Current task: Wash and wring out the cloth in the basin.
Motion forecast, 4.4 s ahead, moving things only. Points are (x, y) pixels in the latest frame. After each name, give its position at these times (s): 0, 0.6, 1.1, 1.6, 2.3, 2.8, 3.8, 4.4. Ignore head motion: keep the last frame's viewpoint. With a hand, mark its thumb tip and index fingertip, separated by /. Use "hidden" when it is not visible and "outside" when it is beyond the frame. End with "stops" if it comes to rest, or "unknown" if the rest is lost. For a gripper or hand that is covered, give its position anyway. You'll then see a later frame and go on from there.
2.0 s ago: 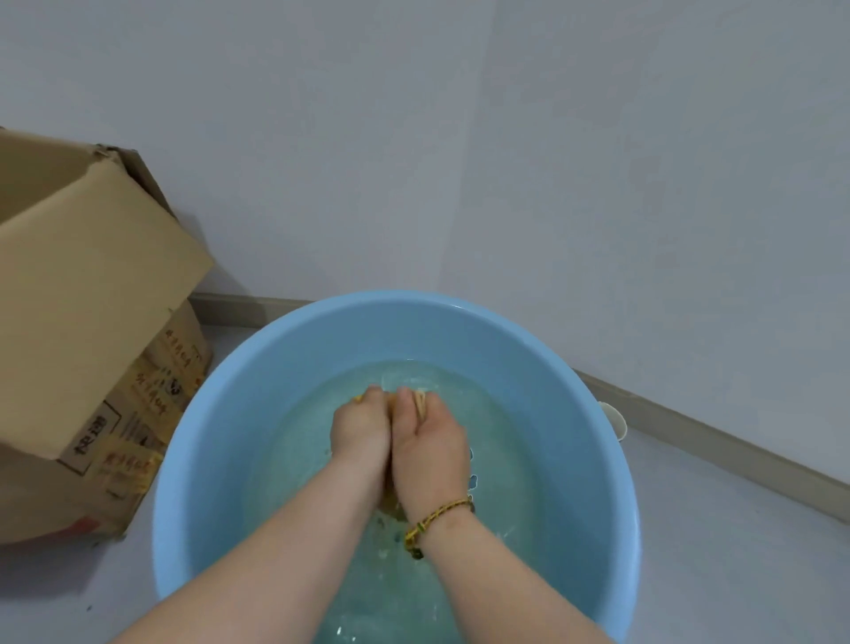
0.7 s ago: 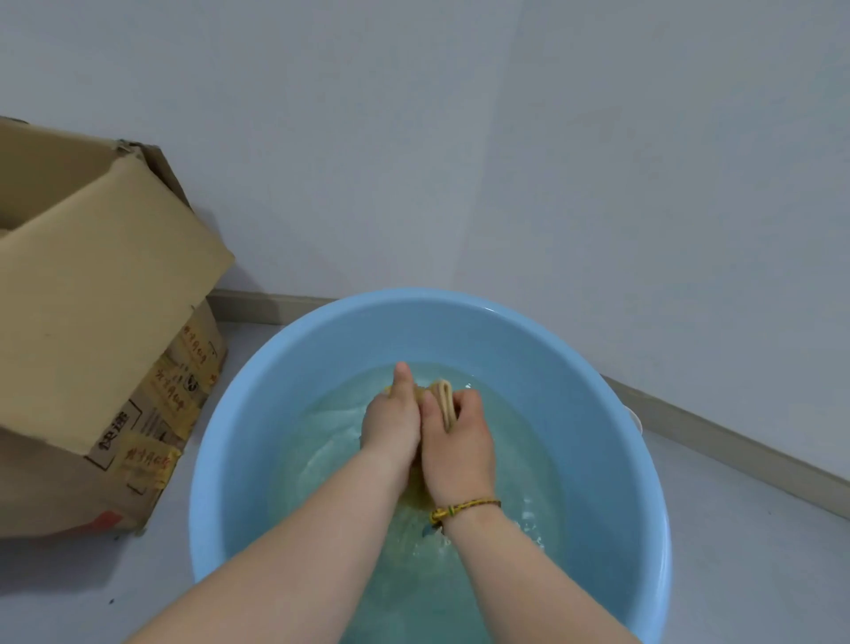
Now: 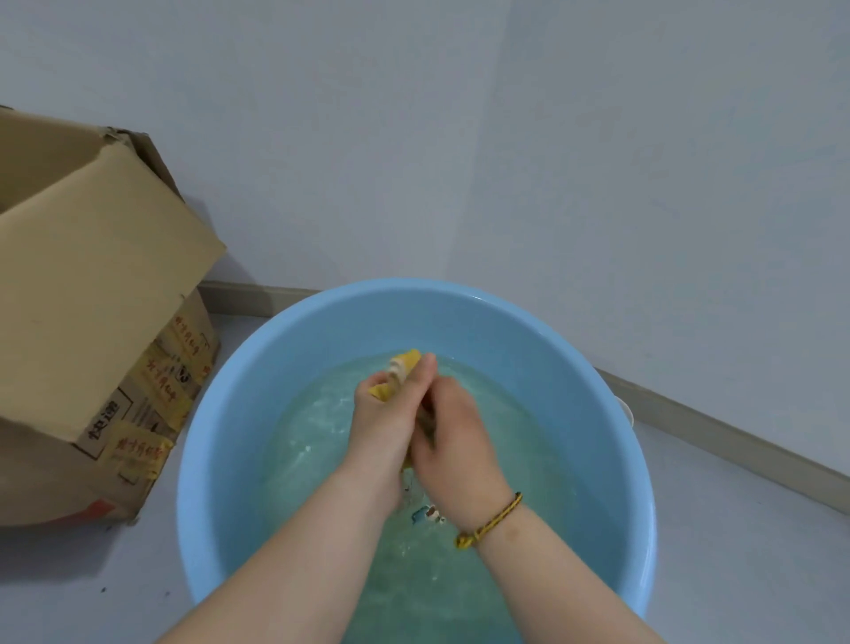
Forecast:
yellow and grey cleaning cloth: (408, 392) (430, 412) (381, 368) (387, 404) (412, 460) (418, 438) (499, 157) hidden
left hand: (445, 354)/(432, 377) (425, 345)/(440, 376) (427, 354)/(402, 346) (386, 314)/(398, 367) (441, 491)/(426, 473) (410, 419)/(412, 396) (492, 133)/(476, 160) unknown
right hand: (408, 398)/(394, 393) (378, 467)/(388, 449) (393, 429)/(393, 412) (370, 448)/(363, 447) (429, 429)/(416, 411) (434, 423)/(427, 403) (556, 187)/(549, 203) unknown

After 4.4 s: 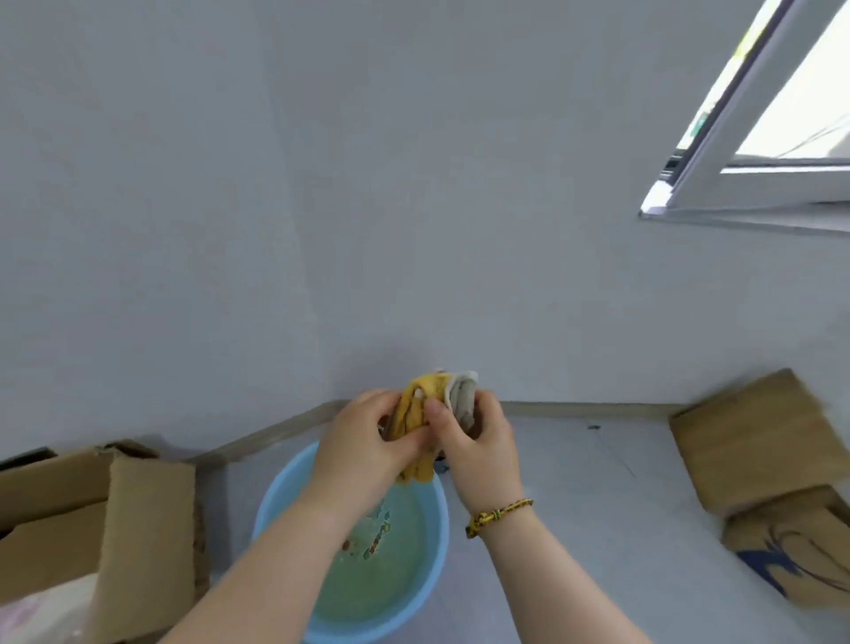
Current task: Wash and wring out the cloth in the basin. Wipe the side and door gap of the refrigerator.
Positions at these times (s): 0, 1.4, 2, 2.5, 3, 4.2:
yellow and grey cleaning cloth: (428, 414) hidden outside outside outside outside

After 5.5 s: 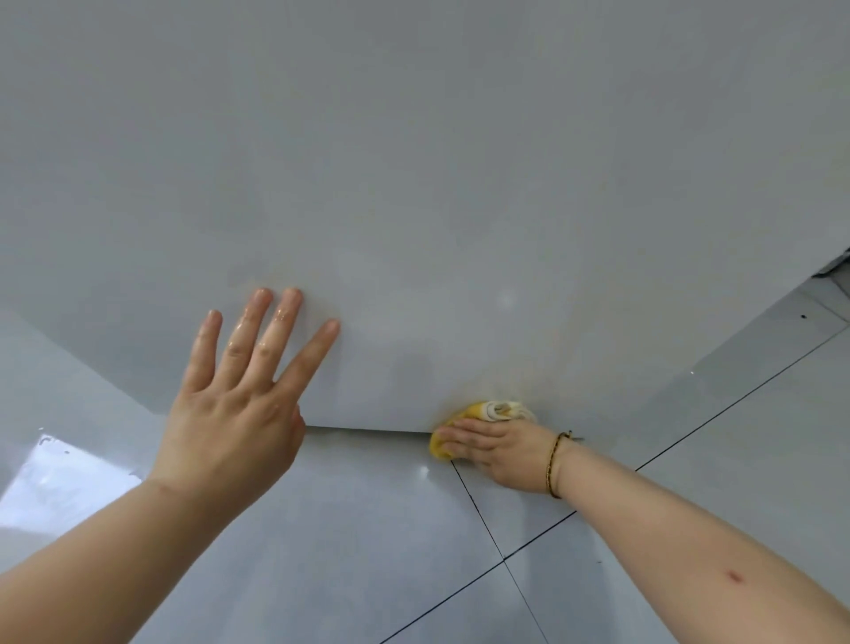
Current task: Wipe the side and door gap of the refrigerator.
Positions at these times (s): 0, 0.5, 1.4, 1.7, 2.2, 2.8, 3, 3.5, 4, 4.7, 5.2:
yellow and grey cleaning cloth: (475, 425) (544, 273) (817, 321) outside hidden hidden hidden hidden outside outside (680, 427)
left hand: (293, 390)/(325, 309) (278, 373)/(294, 262) (672, 168)/outside unknown
right hand: (496, 454)/(487, 441) (529, 288)/(496, 271) outside/(816, 284) outside unknown

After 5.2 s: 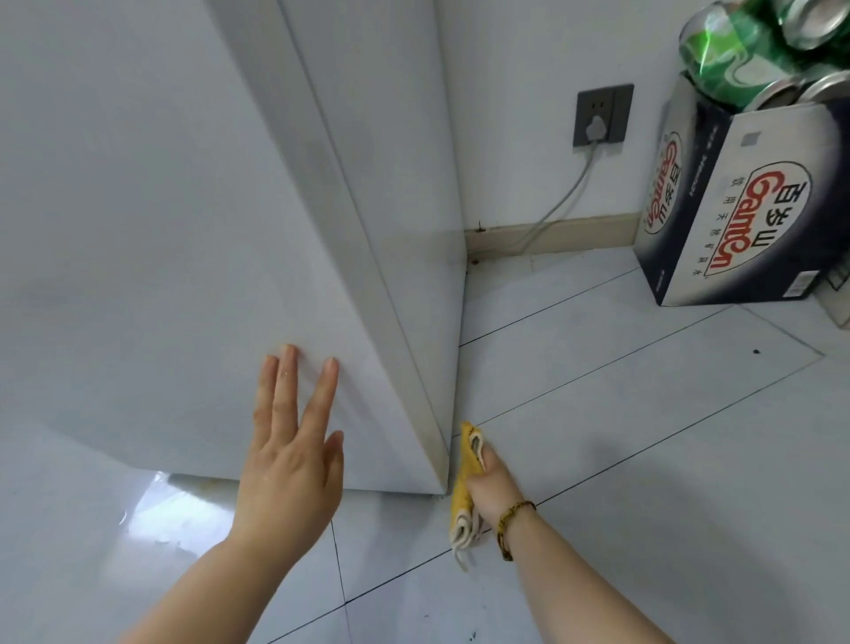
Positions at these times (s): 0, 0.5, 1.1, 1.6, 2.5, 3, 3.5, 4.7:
yellow and grey cleaning cloth: (466, 489) (443, 465) (402, 407) (318, 311) outside (22, 379) outside hidden
left hand: (334, 428)/(334, 355) (318, 444)/(331, 352) (263, 441)/(279, 338) (130, 417)/(130, 321) outside outside outside unknown
right hand: (472, 472)/(459, 428) (450, 457)/(424, 421) (408, 381)/(374, 368) (356, 342)/(266, 296) outside outside/(47, 413) outside unknown

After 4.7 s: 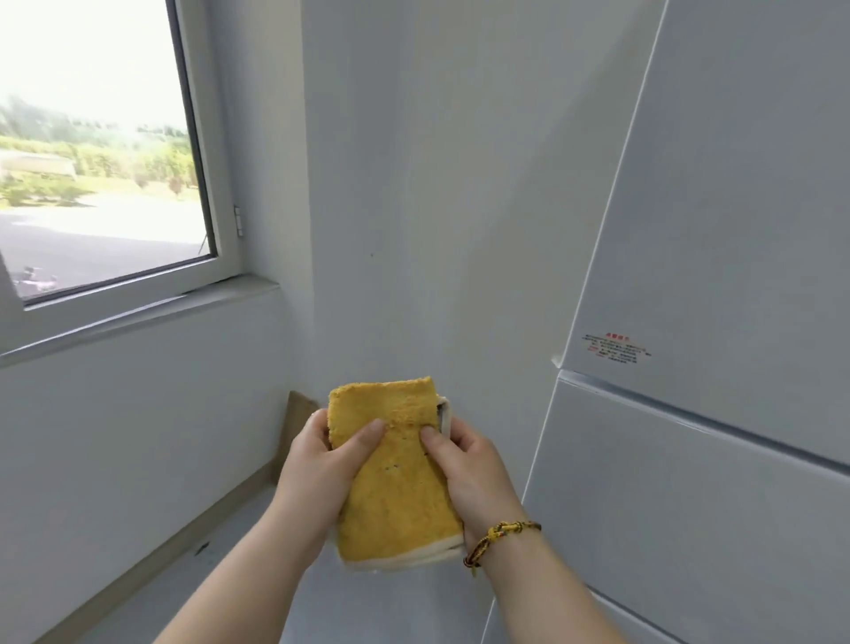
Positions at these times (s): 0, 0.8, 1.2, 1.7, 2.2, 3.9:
yellow and grey cleaning cloth: (392, 471) (465, 257) (494, 190) (524, 148) (567, 240) (616, 113)
left hand: (383, 412)/(371, 406) (475, 239)/(482, 236) (516, 197)/(508, 182) (554, 149)/(553, 142) (552, 262)/(577, 230) (618, 138)/(616, 95)
right hand: (412, 421)/(398, 428) (475, 239)/(484, 210) (520, 187)/(499, 137) (504, 159)/(495, 127) (627, 185)/(699, 160) (602, 186)/(637, 146)

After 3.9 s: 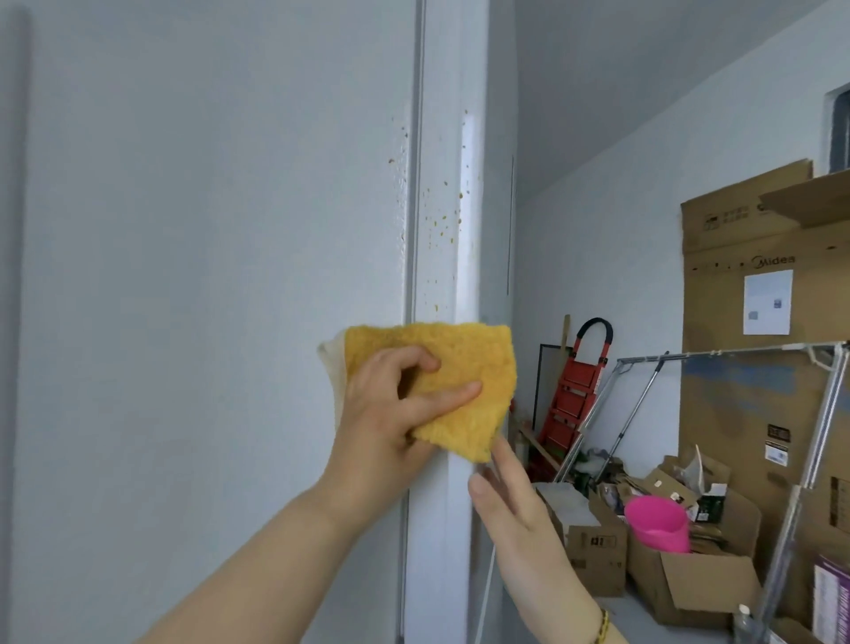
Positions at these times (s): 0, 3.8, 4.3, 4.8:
yellow and grey cleaning cloth: (428, 382) outside outside outside
left hand: (457, 411)/(477, 376) outside outside outside
right hand: (474, 463)/(489, 417) (435, 349)/(467, 293) (441, 252)/(488, 200) (437, 255)/(476, 201)

